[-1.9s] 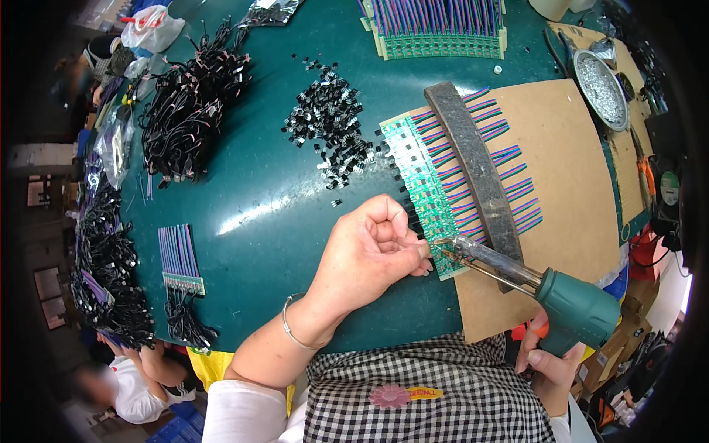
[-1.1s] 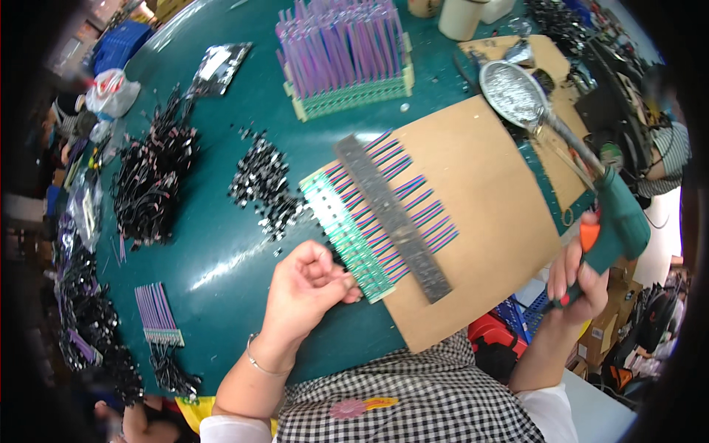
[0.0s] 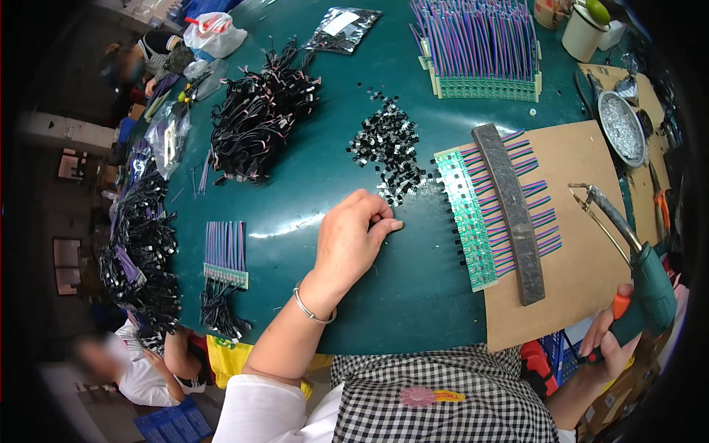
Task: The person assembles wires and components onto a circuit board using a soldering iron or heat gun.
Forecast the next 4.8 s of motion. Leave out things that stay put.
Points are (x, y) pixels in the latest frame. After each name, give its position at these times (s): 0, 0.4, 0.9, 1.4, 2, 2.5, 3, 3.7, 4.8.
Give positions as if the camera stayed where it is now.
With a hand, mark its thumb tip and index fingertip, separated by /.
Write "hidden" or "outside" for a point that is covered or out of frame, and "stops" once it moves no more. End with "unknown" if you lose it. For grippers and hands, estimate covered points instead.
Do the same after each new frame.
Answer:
green soldering gun: (649, 284) (644, 296) (615, 325) (597, 333) (585, 339) (582, 338) (578, 333) (578, 333) (604, 323)
small black component: (397, 220) (395, 227) (466, 274) (465, 270) stops
left hand: (391, 222)/(383, 213) (388, 231)/(390, 228) (459, 271)/(457, 265) (461, 269)/(450, 260) (463, 271)/(456, 264) (462, 270)/(452, 262) stops
right hand: (610, 334)/(624, 282) (600, 343)/(617, 293) (574, 371)/(589, 323) (558, 379)/(577, 329) (545, 381)/(563, 338) (543, 378)/(556, 341) (541, 371)/(555, 339) (542, 374)/(551, 336) (566, 370)/(573, 329)

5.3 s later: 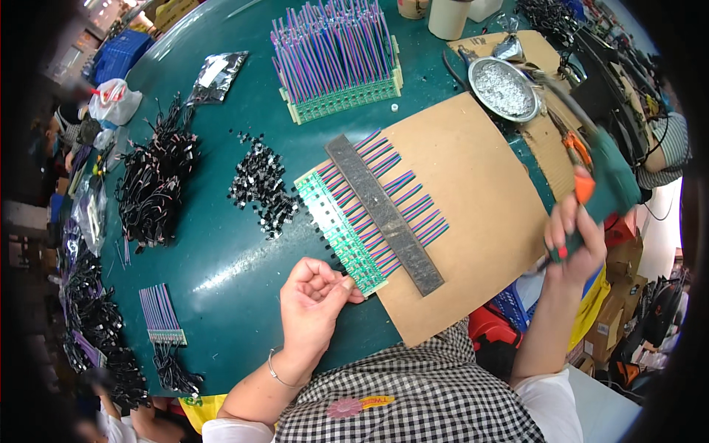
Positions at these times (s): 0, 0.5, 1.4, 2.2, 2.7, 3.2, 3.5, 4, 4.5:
green soldering gun: (609, 177) (600, 193) (580, 260) (541, 305) (525, 312) (519, 311) (520, 314) (519, 310) (515, 310)
small black component: hidden (273, 236) (321, 274) (368, 288) stops
left hand: (350, 278)/(335, 274) (270, 240)/(264, 238) (313, 279)/(317, 271) (362, 289)/(346, 278) stops
right hand: (587, 209)/(577, 169) (572, 234)/(575, 197) (540, 322)/(545, 269) (509, 356)/(512, 308) (495, 360)/(497, 321) (490, 354)/(501, 310) (491, 356)/(499, 319) (487, 356)/(490, 319) (488, 354)/(491, 311)

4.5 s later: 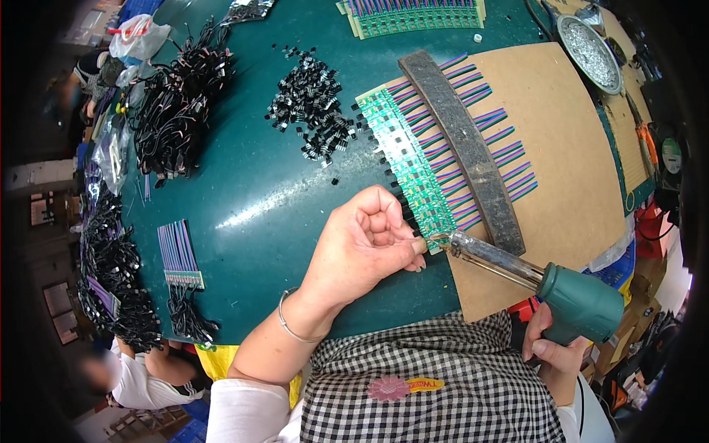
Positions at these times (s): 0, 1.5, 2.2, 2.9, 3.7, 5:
green soldering gun: (572, 299) (588, 291) (573, 296) (656, 232) (669, 166) (572, 158)
left hand: (419, 244)/(397, 226) (419, 244)/(397, 226) (419, 245)/(397, 227) (416, 244)/(397, 226) (233, 181)/(223, 172) (288, 187)/(278, 183)
right hand: (536, 343)/(546, 293) (544, 343)/(552, 295) (536, 342)/(544, 304) (621, 282)/(624, 224) (630, 201)/(637, 159) (511, 251)/(544, 163)

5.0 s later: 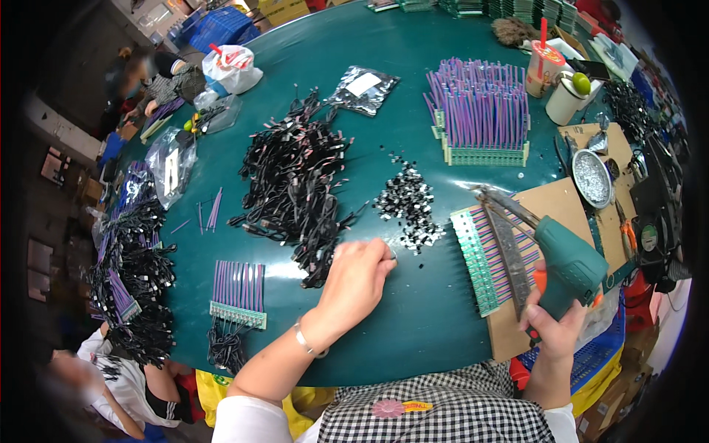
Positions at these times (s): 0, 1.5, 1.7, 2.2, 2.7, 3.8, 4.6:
green soldering gun: (565, 257) (529, 227) (523, 234) (566, 242) (556, 246) (564, 248) (578, 238)
coiled black USB cable: hidden (453, 278) (451, 278) (434, 225) (432, 227) (436, 219) (446, 216)
left hand: (388, 262)/(384, 258) (482, 275)/(482, 271) (477, 272)/(477, 268) (448, 221)/(445, 222) (446, 222)/(444, 222) (448, 215)/(450, 213) (450, 213)/(447, 211)
right hand: (532, 306)/(551, 261) (503, 272)/(508, 256) (501, 279)/(500, 254) (554, 286)/(557, 255) (543, 289)/(545, 264) (552, 292)/(555, 258) (562, 281)/(569, 246)

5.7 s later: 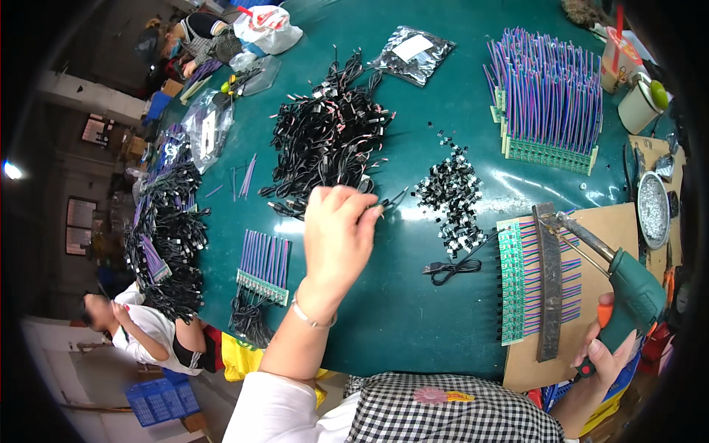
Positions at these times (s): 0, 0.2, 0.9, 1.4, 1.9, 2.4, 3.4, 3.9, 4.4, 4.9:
green soldering gun: (631, 290) (628, 296) (554, 283) (567, 278) (590, 274) (574, 271) (598, 304) (600, 302) (611, 307) (601, 308)
coiled black USB cable: hidden hidden (479, 321) (480, 330) (470, 323) (478, 322) (480, 234) (480, 234) (480, 235) (482, 243)
left hand: (375, 209)/(372, 203) (394, 198)/(391, 192) (500, 322)/(505, 318) (508, 319)/(507, 316) (502, 324)/(504, 319) (505, 327)/(508, 323) (497, 233)/(490, 236) (496, 231)/(489, 234) (496, 235)/(489, 236) (499, 243)/(494, 242)
right hand: (600, 339)/(615, 297) (591, 346)/(608, 299) (516, 330)/(547, 280) (528, 320)/(538, 311) (544, 322)/(566, 275) (538, 323)/(554, 279) (566, 349)/(578, 318) (563, 353)/(578, 317) (579, 347)/(592, 316) (564, 357)/(578, 321)

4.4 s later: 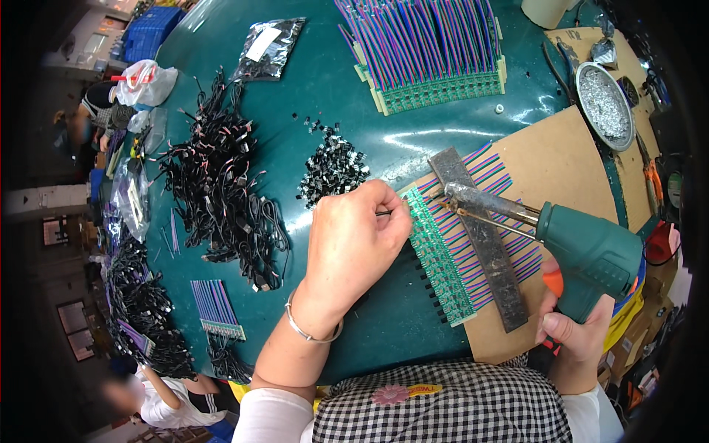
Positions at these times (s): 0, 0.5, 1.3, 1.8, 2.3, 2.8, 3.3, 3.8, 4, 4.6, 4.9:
green soldering gun: (583, 248) (570, 251) (560, 257) (583, 247) (599, 249) (607, 251) (598, 251) (518, 268) (523, 263) (521, 257) (523, 254)
coiled black USB cable: (383, 214) (389, 222) (394, 223) (392, 221) (375, 238) (362, 260) stops
coiled black USB cable: hidden hidden hidden hidden hidden (351, 311) (351, 316) (437, 323) (405, 340) (404, 335) (409, 329)
left hand: (399, 209)/(391, 212) (405, 217)/(399, 217) (402, 215)/(396, 220) (402, 213)/(396, 217) (391, 247)/(380, 218) (325, 274)/(290, 246) (329, 274)/(319, 276) (429, 327)/(431, 325) (439, 338)/(442, 333) (436, 332)/(436, 334) (449, 334)/(449, 331)
right hand: (548, 314)/(561, 261) (535, 325)/(544, 274) (527, 322)/(537, 285) (544, 317)/(561, 254) (559, 320)/(573, 257) (562, 321)/(588, 249) (552, 325)/(574, 250) (458, 341)/(471, 304) (474, 333)/(489, 285) (472, 338)/(482, 282) (477, 334)/(493, 271)

